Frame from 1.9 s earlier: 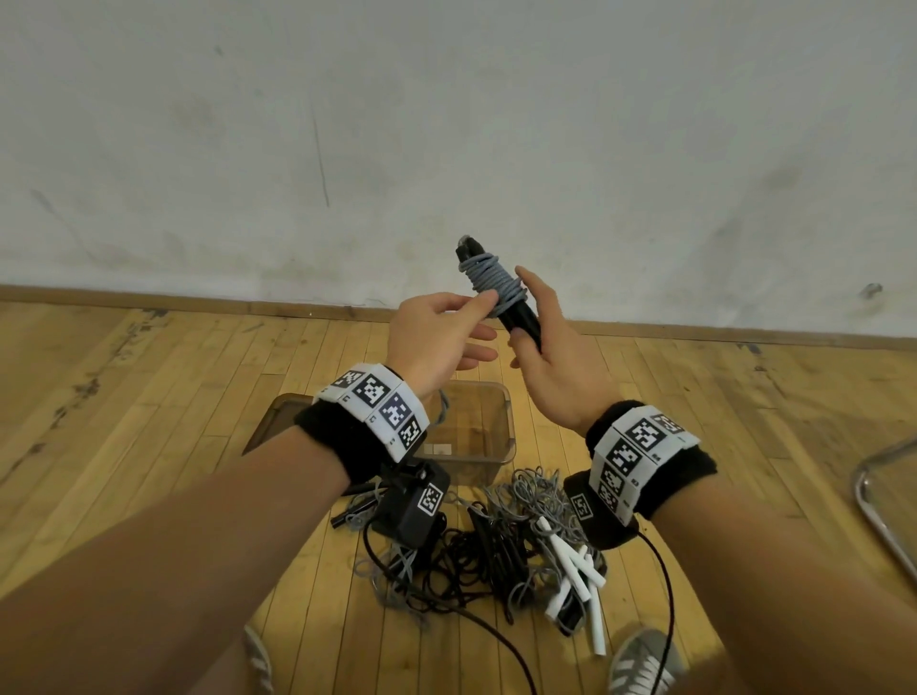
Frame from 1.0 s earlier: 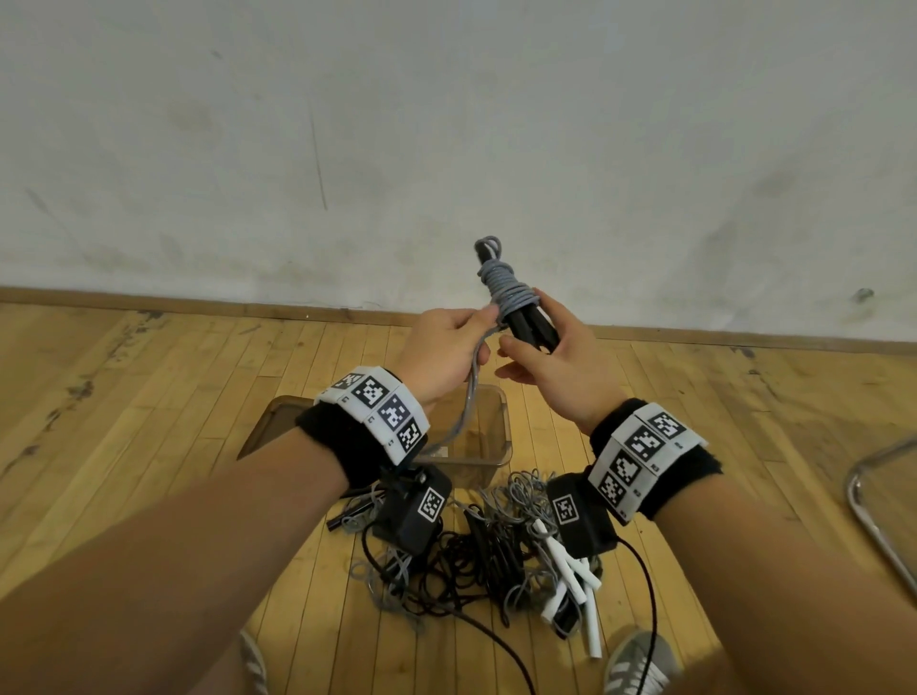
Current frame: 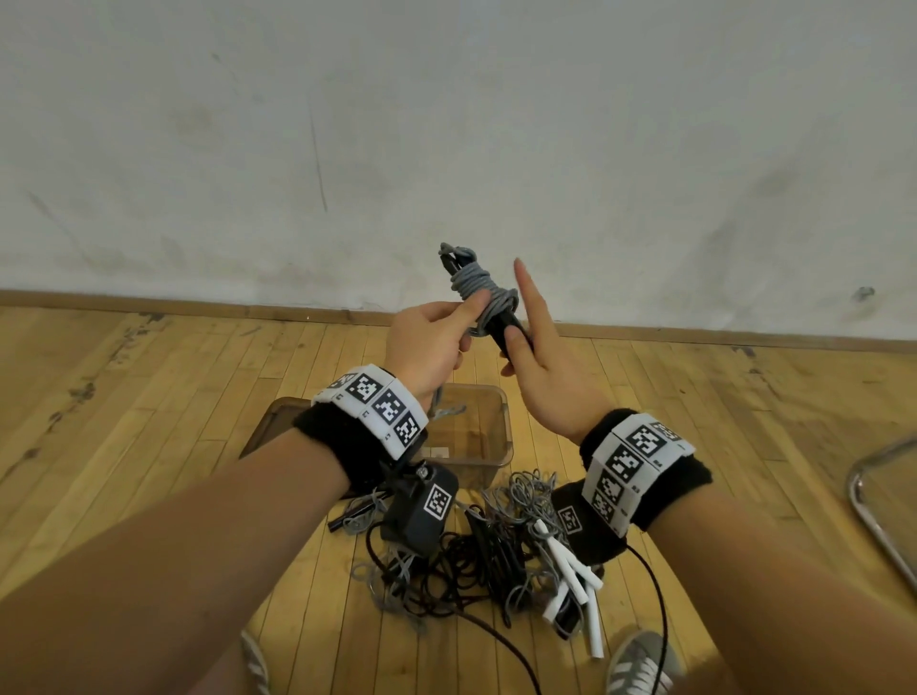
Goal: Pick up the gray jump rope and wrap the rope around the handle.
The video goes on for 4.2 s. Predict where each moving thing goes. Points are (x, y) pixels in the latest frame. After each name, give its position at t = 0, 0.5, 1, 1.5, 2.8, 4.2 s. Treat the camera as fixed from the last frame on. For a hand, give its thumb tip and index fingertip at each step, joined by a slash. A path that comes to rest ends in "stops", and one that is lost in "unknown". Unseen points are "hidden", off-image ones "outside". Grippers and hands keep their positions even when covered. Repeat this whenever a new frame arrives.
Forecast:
gray jump rope with black handles: (486, 299) (486, 302) (509, 306) stops
left hand: (480, 286)/(486, 312) (476, 299)/(482, 313) (494, 298)/(498, 311) (500, 309)/(497, 313) (493, 308)/(500, 330) (478, 293)/(491, 313)
right hand: (508, 327)/(517, 261) (502, 323)/(502, 303) (493, 354)/(520, 290) (506, 355)/(517, 287) (498, 343)/(541, 273) (527, 318)/(516, 302)

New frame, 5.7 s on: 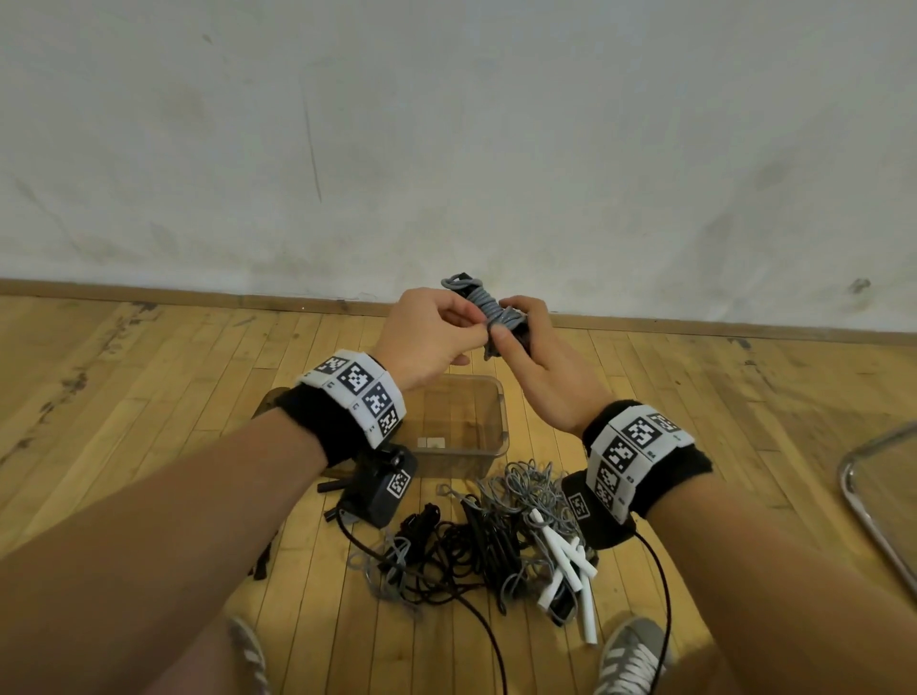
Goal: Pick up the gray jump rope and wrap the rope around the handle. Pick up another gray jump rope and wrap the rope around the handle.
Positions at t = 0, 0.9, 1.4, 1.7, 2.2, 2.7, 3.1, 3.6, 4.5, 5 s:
gray jump rope with black handles: (493, 312) (503, 316) (503, 311) (505, 309) (510, 305) (498, 312) (425, 318) (348, 443) (314, 518) hidden
gray jump rope with black handles: (334, 499) (334, 499) (334, 499) (334, 499) (334, 499) (334, 499) (334, 499) (334, 499) (334, 499) (365, 481)
left hand: (486, 331)/(486, 325) (495, 314)/(491, 313) (499, 318)/(491, 312) (503, 319)/(494, 312) (501, 308)/(478, 297) (480, 291)/(468, 290) (430, 324)/(418, 308) (354, 445)/(340, 435) (316, 514)/(301, 515) (359, 497)/(359, 478)
right hand: (497, 326)/(503, 301) (511, 310)/(499, 324) (510, 310)/(501, 325) (511, 305)/(505, 322) (520, 301)/(513, 308) (511, 318)/(513, 312) (440, 328)/(451, 301) (351, 458)/(358, 433) (337, 525)/(331, 515) (398, 504)/(389, 499)

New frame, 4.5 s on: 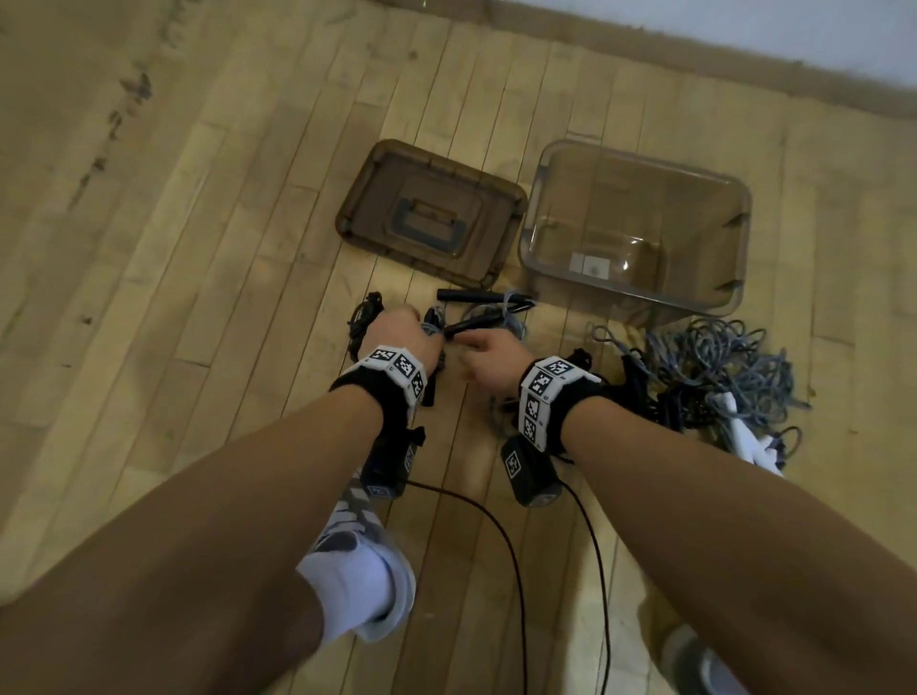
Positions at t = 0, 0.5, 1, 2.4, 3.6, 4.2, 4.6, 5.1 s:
gray jump rope with black handles: (433, 332) hidden hidden (467, 454) stops
gray jump rope with black handles: (484, 308) (511, 310) (510, 308) (741, 328) hidden hidden hidden hidden
left hand: (438, 332)/(418, 327) (493, 323)/(493, 296) (486, 329)/(482, 295) (697, 285)/(667, 289) unknown
right hand: (465, 353)/(454, 335) (545, 345)/(536, 337) (521, 334)/(502, 332) (707, 284)/(704, 307) unknown

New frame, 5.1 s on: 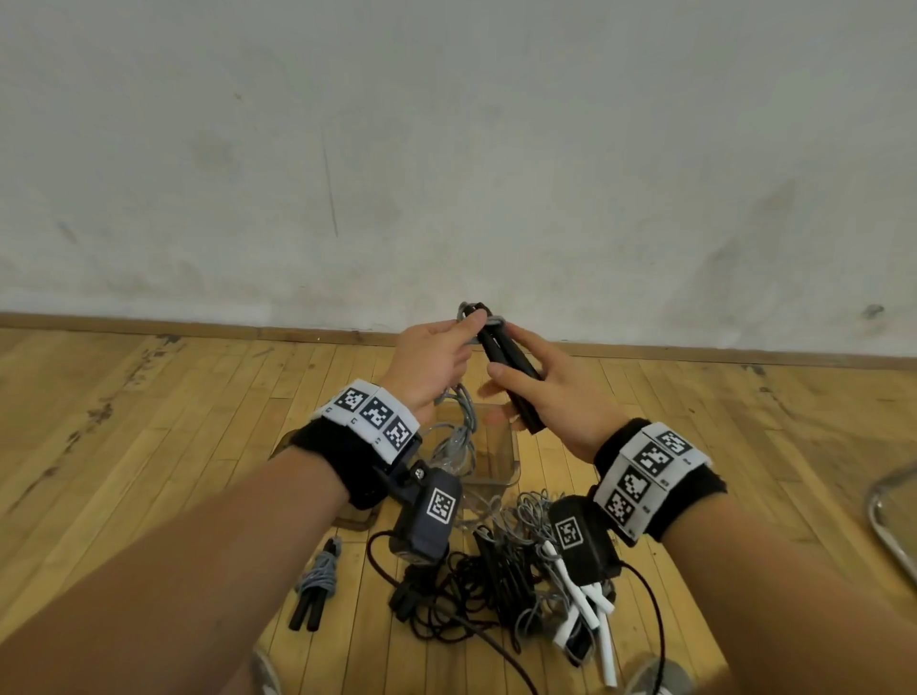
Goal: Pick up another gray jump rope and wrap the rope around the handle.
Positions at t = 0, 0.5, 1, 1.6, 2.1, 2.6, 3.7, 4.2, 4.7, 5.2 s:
gray jump rope with black handles: (497, 351) (532, 334) (501, 383) (506, 324) (518, 331) (517, 337) (513, 327) (486, 332) (513, 336) (515, 329)
left hand: (479, 311)/(492, 328) (493, 347)/(498, 369) (495, 338)/(492, 354) (479, 319)/(489, 343) (492, 348)/(506, 350) (490, 340)/(501, 341) (488, 343)/(499, 334) (492, 326)/(499, 354) (506, 323)/(512, 346) (481, 341)/(501, 338)
right hand: (489, 364)/(493, 324) (529, 354)/(527, 321) (524, 402)/(509, 388) (499, 352)/(510, 314) (512, 351)/(516, 322) (518, 358)/(515, 325) (517, 364)/(515, 305) (508, 357)/(495, 311) (502, 371)/(499, 331) (517, 361)/(516, 308)

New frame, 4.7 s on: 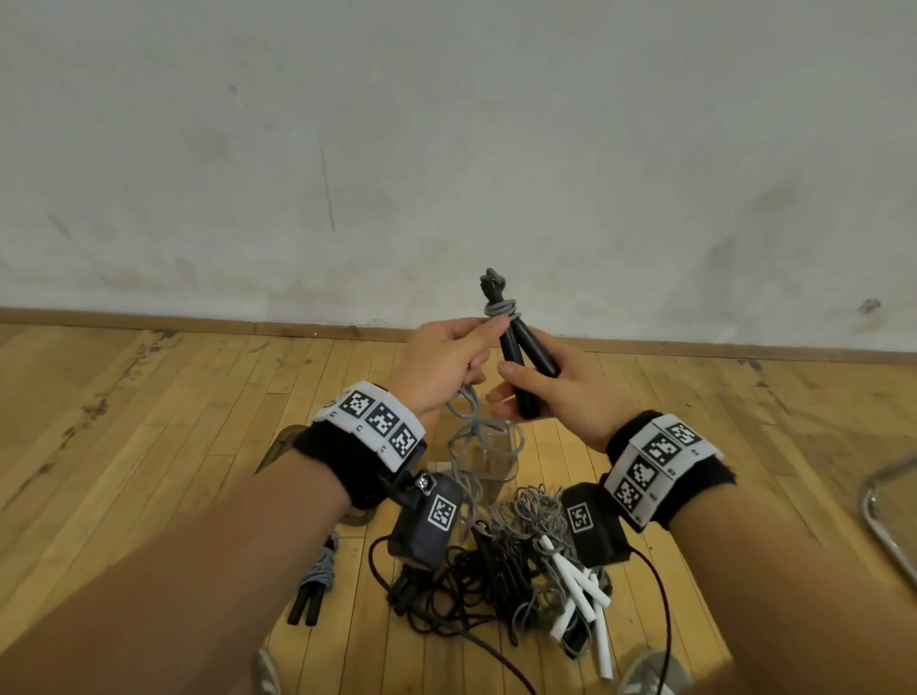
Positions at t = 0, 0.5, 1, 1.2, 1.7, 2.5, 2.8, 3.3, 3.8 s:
gray jump rope with black handles: (512, 332) (513, 325) (512, 320) (503, 329) (497, 328) (488, 327) (492, 328) (510, 324) (495, 323)
left hand: (504, 319)/(510, 342) (479, 337)/(498, 335) (491, 318)/(506, 330) (505, 307)/(500, 342) (485, 302)/(498, 324) (488, 306)/(492, 336) (478, 310)/(488, 333) (486, 332)/(496, 338) (488, 301)/(495, 338)
right hand: (500, 367)/(497, 327) (515, 358)/(514, 305) (519, 348)/(523, 295) (512, 349)/(511, 301) (509, 343)/(489, 348) (502, 352)/(501, 304) (490, 360)/(507, 310) (516, 357)/(518, 307) (512, 350)/(507, 297)

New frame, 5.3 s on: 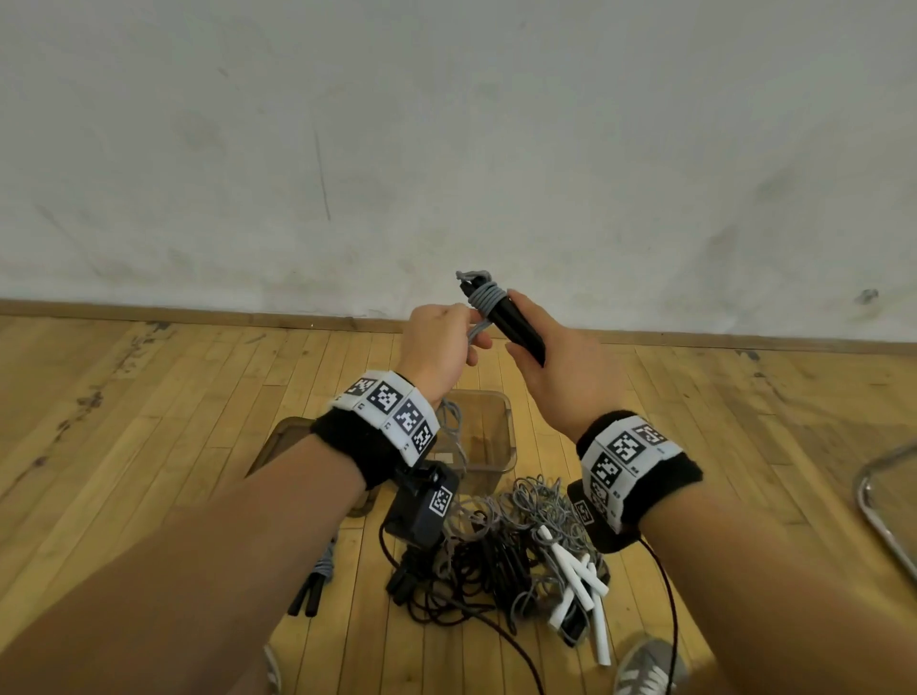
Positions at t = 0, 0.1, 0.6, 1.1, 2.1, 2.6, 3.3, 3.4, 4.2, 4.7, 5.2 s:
gray jump rope with black handles: (500, 311) (495, 311) (482, 314) (494, 307) (508, 301) (482, 300) (495, 296) (494, 298) (480, 330) (481, 318) (485, 321)
left hand: (461, 313)/(488, 323) (478, 291)/(487, 332) (476, 289)/(487, 319) (493, 310)/(497, 316) (466, 315)/(482, 296) (457, 300)/(475, 317) (491, 281)/(497, 309) (488, 285)/(493, 313) (470, 291)/(467, 332) (467, 291)/(473, 315) (478, 293)/(491, 314)
right hand: (513, 342)/(515, 285) (509, 340)/(510, 286) (489, 346)/(510, 292) (508, 348)/(504, 315) (526, 333)/(536, 282) (510, 336)/(501, 291) (501, 351)/(504, 299) (503, 351)/(511, 283) (486, 348)/(478, 305) (528, 321)/(520, 286) (490, 360)/(486, 334)

